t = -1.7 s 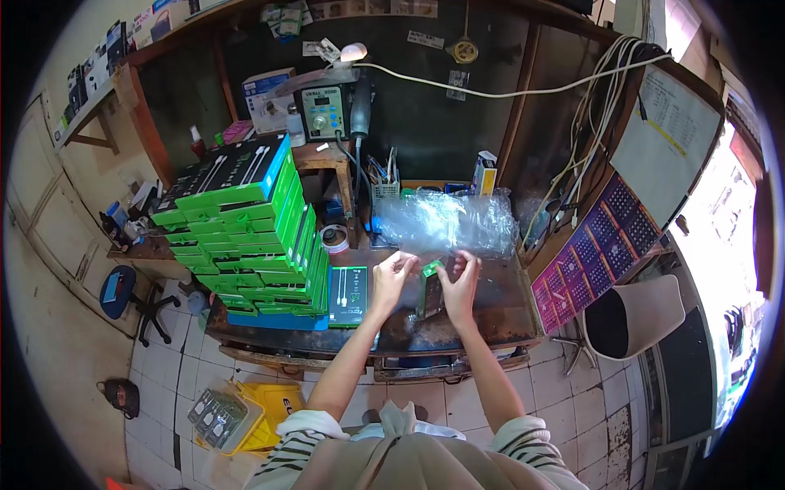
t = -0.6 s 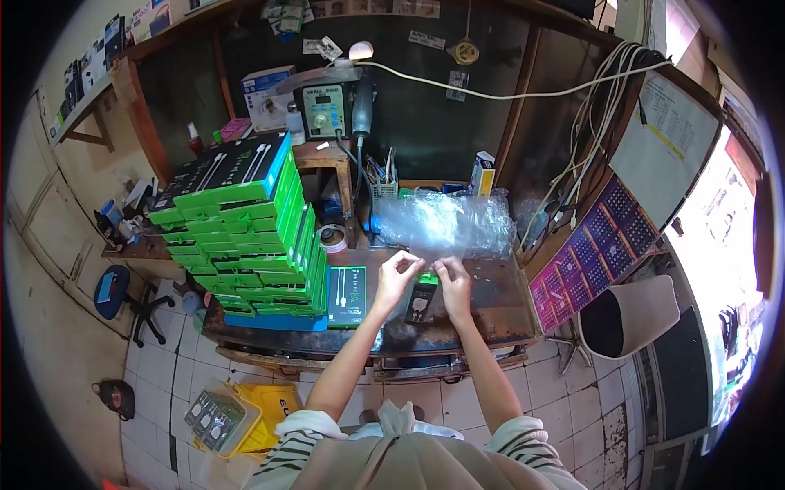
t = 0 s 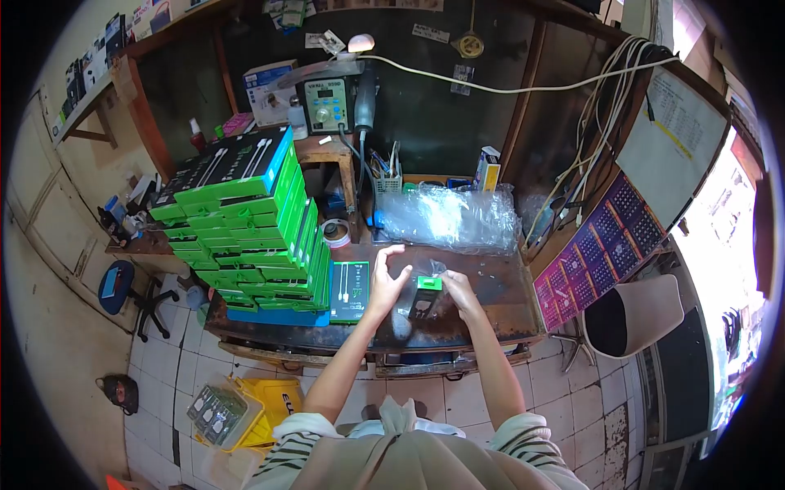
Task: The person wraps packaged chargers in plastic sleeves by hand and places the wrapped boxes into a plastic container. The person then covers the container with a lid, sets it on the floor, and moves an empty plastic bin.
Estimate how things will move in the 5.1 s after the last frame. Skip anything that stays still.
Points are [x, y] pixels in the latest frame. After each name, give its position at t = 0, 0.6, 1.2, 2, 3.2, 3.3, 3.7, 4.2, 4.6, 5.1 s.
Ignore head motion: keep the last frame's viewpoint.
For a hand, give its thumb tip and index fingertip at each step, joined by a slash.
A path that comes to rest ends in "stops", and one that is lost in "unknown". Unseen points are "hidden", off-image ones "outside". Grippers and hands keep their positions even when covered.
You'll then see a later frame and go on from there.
green and black charger box: [424, 298] [422, 290] [426, 291] [265, 443] [217, 419] [219, 419] [217, 424] [217, 424] [227, 426] [224, 426]
clear plastic sleeve: [424, 279] [422, 287] [426, 287] [268, 438] [220, 419] [223, 419] hidden hidden hidden hidden
left hand: [411, 266]/[399, 250] [421, 294]/[416, 268] [422, 312]/[400, 276] [267, 442]/[258, 434] [206, 422]/[198, 431] [205, 423]/[198, 432] [196, 428]/[190, 431] [195, 428]/[188, 427] [205, 433]/[199, 431] [201, 432]/[200, 431]
right hand: [437, 272]/[433, 281] [433, 276]/[433, 264] [424, 296]/[429, 286] [273, 436]/[273, 424] [214, 405]/[216, 395] [219, 404]/[220, 393] [218, 399]/[219, 385] [221, 394]/[225, 382] [240, 385]/[242, 370] [243, 392]/[237, 380]

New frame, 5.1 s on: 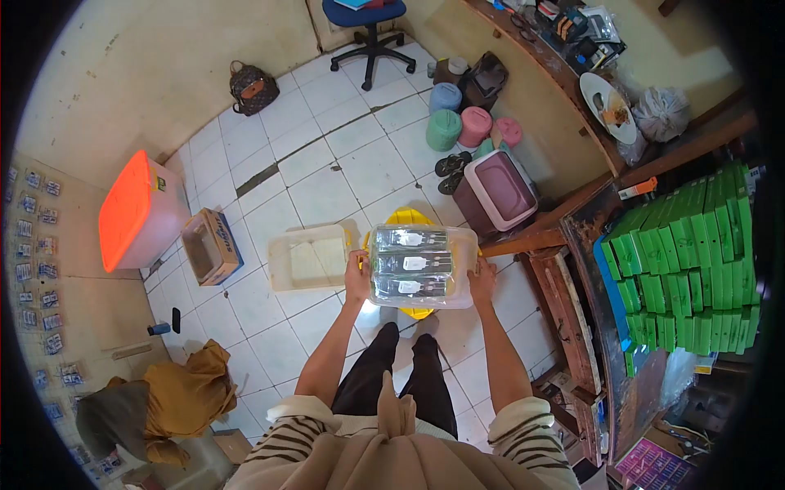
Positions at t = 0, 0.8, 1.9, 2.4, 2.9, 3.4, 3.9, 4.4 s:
green and black charger box: [411, 287] [366, 358] [155, 271] [132, 204] [133, 161] [159, 139] [195, 158] [210, 166]
clear container of chargers with yellow handles: [421, 266] [370, 317] [167, 248] [145, 189] [144, 150] [166, 132] [198, 152] [212, 160]
left hand: [365, 259]/[363, 254] [300, 336]/[297, 331] [134, 265]/[135, 263] [120, 207]/[120, 207] [121, 169]/[121, 169] [146, 156]/[146, 155] [183, 173]/[183, 173] [198, 179]/[198, 179]
right hand: [467, 274]/[476, 256] [436, 303]/[441, 285] [195, 223]/[194, 206] [166, 160]/[166, 147] [164, 126]/[166, 115] [183, 108]/[183, 101] [211, 133]/[209, 128] [225, 143]/[223, 138]

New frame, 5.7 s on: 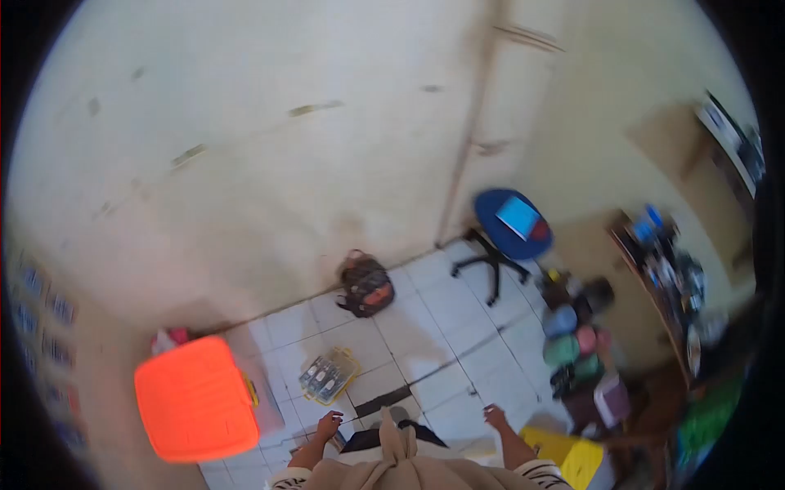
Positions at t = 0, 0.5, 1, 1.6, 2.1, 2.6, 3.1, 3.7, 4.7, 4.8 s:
empty translucent plastic bin: [470, 474] [470, 474] [470, 474] [470, 479] outside outside outside [604, 463] [630, 478] [632, 482]
left hand: [339, 418]/[342, 415] [399, 407]/[401, 406] [477, 451]/[483, 448] [458, 461]/[462, 456] outside/[508, 485] outside outside [594, 452]/[599, 443] [611, 488]/[622, 480] outside
right hand: [479, 412]/[480, 410] outside outside outside outside outside outside [604, 489]/[604, 489] outside outside

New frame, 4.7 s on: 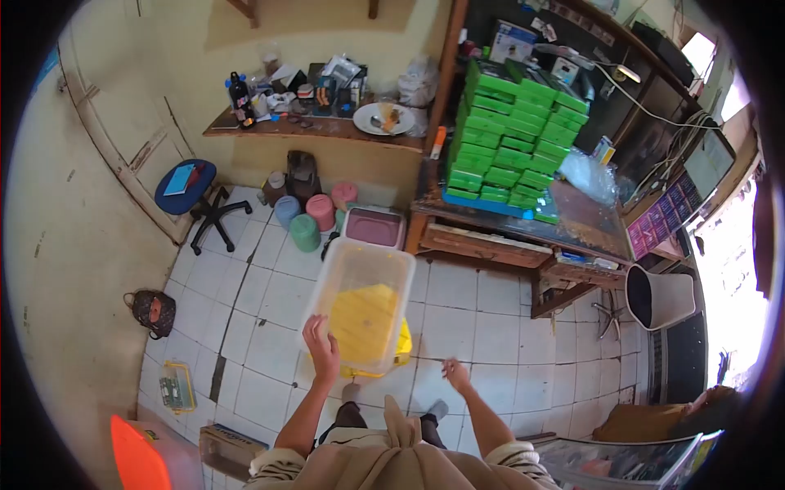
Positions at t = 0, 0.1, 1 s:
empty translucent plastic bin: [359, 305] [365, 308] [417, 292]
left hand: [331, 334]/[323, 316] [372, 358]/[372, 344] [526, 302]/[528, 300]
right hand: [443, 362]/[442, 363] [462, 385]/[460, 388] [551, 311]/[547, 310]

